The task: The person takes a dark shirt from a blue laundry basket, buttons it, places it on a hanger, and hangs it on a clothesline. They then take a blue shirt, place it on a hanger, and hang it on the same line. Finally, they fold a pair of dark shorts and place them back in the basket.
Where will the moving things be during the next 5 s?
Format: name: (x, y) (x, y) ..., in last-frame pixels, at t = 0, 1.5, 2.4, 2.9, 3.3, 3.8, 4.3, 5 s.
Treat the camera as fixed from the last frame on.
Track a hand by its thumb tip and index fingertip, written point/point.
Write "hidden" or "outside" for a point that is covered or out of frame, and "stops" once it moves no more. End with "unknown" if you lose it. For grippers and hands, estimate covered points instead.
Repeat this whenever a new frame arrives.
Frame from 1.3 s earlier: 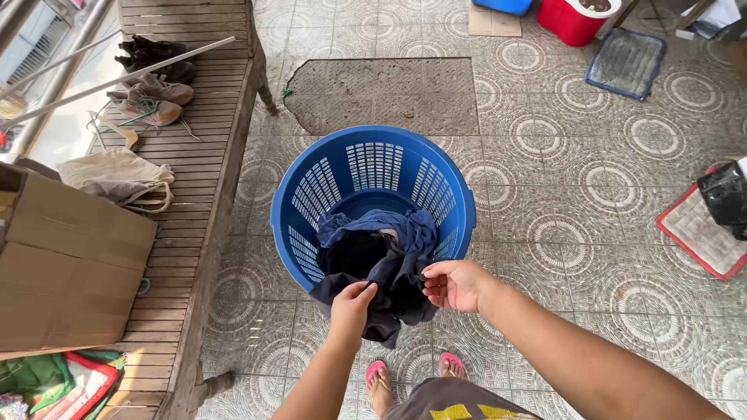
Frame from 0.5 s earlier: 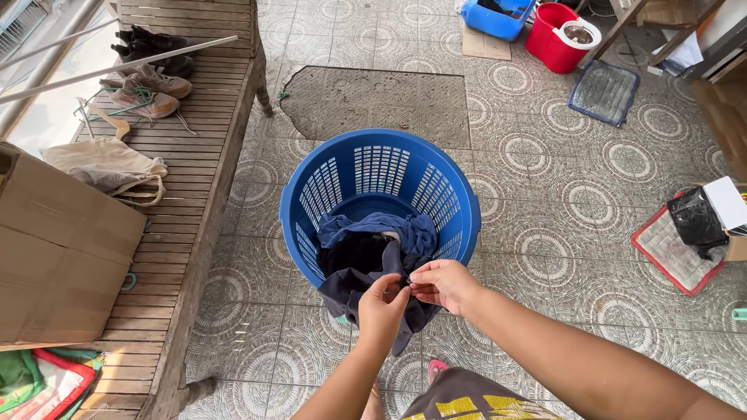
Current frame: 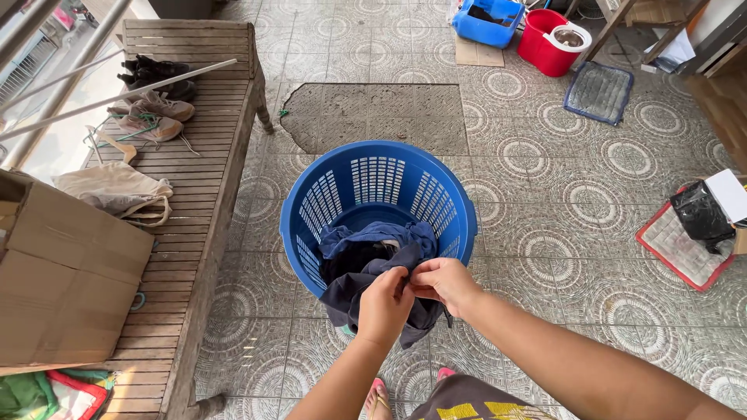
dark navy button-up shirt: (379, 292) (400, 303) (406, 300) (403, 300) (400, 305) (403, 302) (407, 305) (390, 300)
left hand: (407, 289)/(409, 276) (421, 274)/(413, 270) (418, 267)/(416, 265) (422, 270)/(415, 261) (418, 255)/(414, 253) (401, 241)/(401, 243) (421, 266)/(393, 261) (381, 263)/(381, 264)
right hand: (411, 279)/(411, 276) (427, 264)/(429, 253) (420, 255)/(424, 263) (420, 252)/(426, 257) (417, 241)/(422, 246) (411, 245)/(415, 251) (409, 244)/(415, 253) (406, 288)/(408, 277)

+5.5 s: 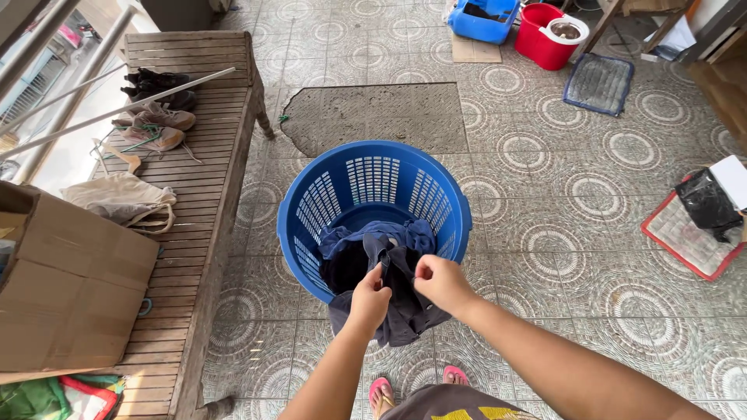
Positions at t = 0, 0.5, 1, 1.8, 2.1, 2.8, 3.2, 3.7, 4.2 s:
dark navy button-up shirt: (392, 292) (397, 295) (397, 299) (394, 304) (397, 303) (393, 291) (387, 301) (381, 306) (387, 308)
left hand: (386, 293)/(382, 265) (403, 293)/(386, 262) (401, 294)/(386, 258) (416, 286)/(412, 254) (411, 273)/(400, 267) (390, 295)/(391, 296) (368, 309)/(370, 309) (390, 339)/(384, 350) (379, 333)/(376, 326)
right hand: (417, 281)/(416, 279) (415, 287)/(412, 283) (419, 281)/(415, 277) (414, 273)/(418, 275) (412, 266)/(415, 267) (403, 248)/(405, 246) (421, 317)/(415, 308) (423, 307)/(419, 304) (419, 299)/(422, 306)

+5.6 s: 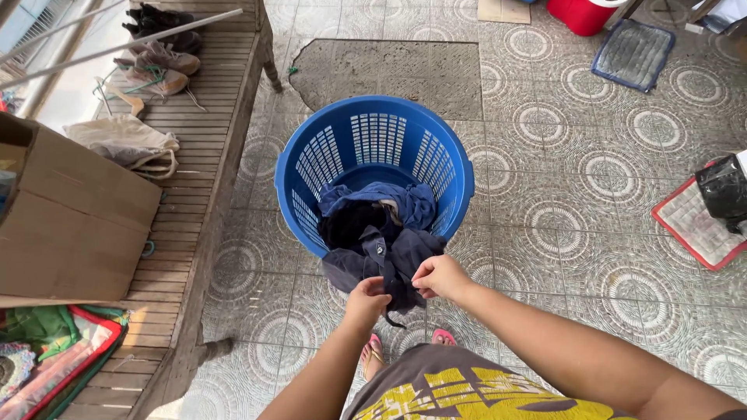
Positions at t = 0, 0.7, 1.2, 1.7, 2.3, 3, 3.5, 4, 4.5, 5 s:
dark navy button-up shirt: (383, 266) (384, 271) (381, 268) (380, 267) (382, 263) (381, 255) (382, 197) (383, 215) (379, 209) (380, 208)
left hand: (391, 299)/(386, 280) (391, 307)/(390, 292) (387, 304)/(384, 290) (400, 299)/(398, 287) (392, 276)/(384, 276) (299, 226)/(293, 230) (254, 148)/(238, 146) (382, 263)/(383, 260) (385, 249)/(381, 241) (388, 236)/(377, 235)
right hand: (414, 283)/(413, 279) (404, 302)/(401, 303) (394, 295)/(392, 285) (400, 292)/(403, 283) (397, 274)/(400, 265) (465, 214)/(466, 210) (493, 124)/(495, 116) (421, 242)/(419, 246) (393, 239)/(393, 239) (392, 231)/(392, 229)

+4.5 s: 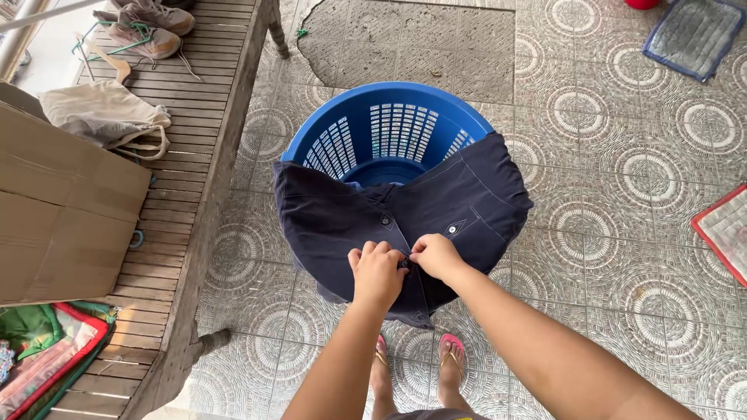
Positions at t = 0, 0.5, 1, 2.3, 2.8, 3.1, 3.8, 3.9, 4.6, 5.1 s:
dark navy button-up shirt: (399, 228) (401, 231) (400, 245) (408, 249) (408, 247) (411, 247) (400, 250) (404, 246) (610, 321) (610, 321)
left hand: (404, 274)/(400, 264) (409, 264)/(396, 261) (432, 319)/(410, 330) (425, 329)/(420, 318) (432, 327)/(425, 321) (427, 321)/(422, 333) (400, 369)/(400, 358) (414, 371)/(407, 362) (448, 50)/(444, 5) unknown
right hand: (411, 257)/(411, 256) (411, 252)/(412, 249) (435, 313)/(434, 313) (422, 314)/(422, 307) (423, 308)/(427, 302) (423, 308)/(425, 305) (433, 337)/(426, 329) (429, 342)/(421, 334) (587, 22)/(577, 14) unknown

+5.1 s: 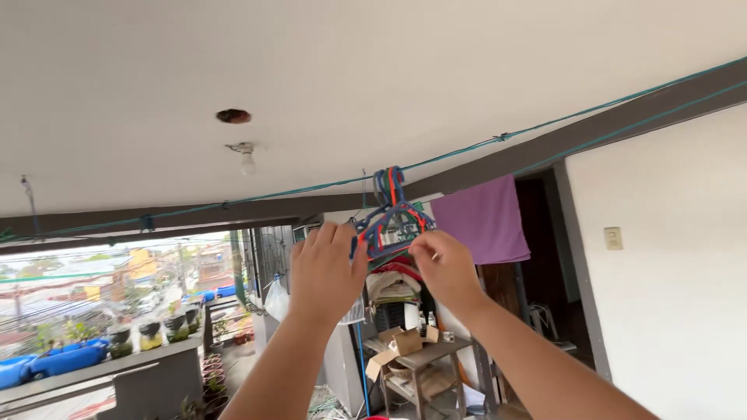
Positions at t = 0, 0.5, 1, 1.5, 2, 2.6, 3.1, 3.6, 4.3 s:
blue plastic hanger: hidden (384, 232) (422, 246) outside outside outside outside outside outside
left hand: (362, 250)/(351, 237) (364, 230)/(358, 228) (387, 306)/(378, 294) outside outside outside outside outside outside
right hand: (413, 249)/(410, 250) (416, 223)/(415, 229) (407, 263)/(412, 254) outside outside outside outside outside outside

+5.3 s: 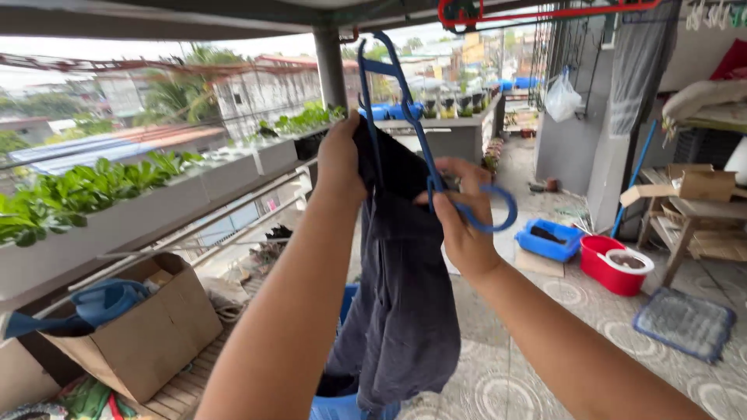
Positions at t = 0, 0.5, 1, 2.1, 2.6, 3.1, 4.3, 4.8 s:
dark navy button-up shirt: (403, 286) (381, 272) (413, 300) (463, 331) (460, 323) (451, 326) (472, 337) (453, 235)
blue plastic hanger: (414, 157) (394, 149) (427, 182) (472, 209) (470, 219) (469, 219) (467, 241) (495, 159)
left hand: (358, 109)/(365, 117) (389, 135)/(375, 133) (392, 201)/(360, 192) (462, 233)/(444, 248) (448, 242)/(442, 242) (440, 245)/(435, 252) (420, 225)/(410, 233) (452, 85)/(441, 98)
right hand: (435, 195)/(417, 198) (384, 218)/(394, 204) (440, 210)/(440, 213) (450, 244)/(457, 234) (449, 252)/(455, 244) (448, 245)/(448, 241) (474, 258)/(478, 281) (488, 203)/(489, 194)

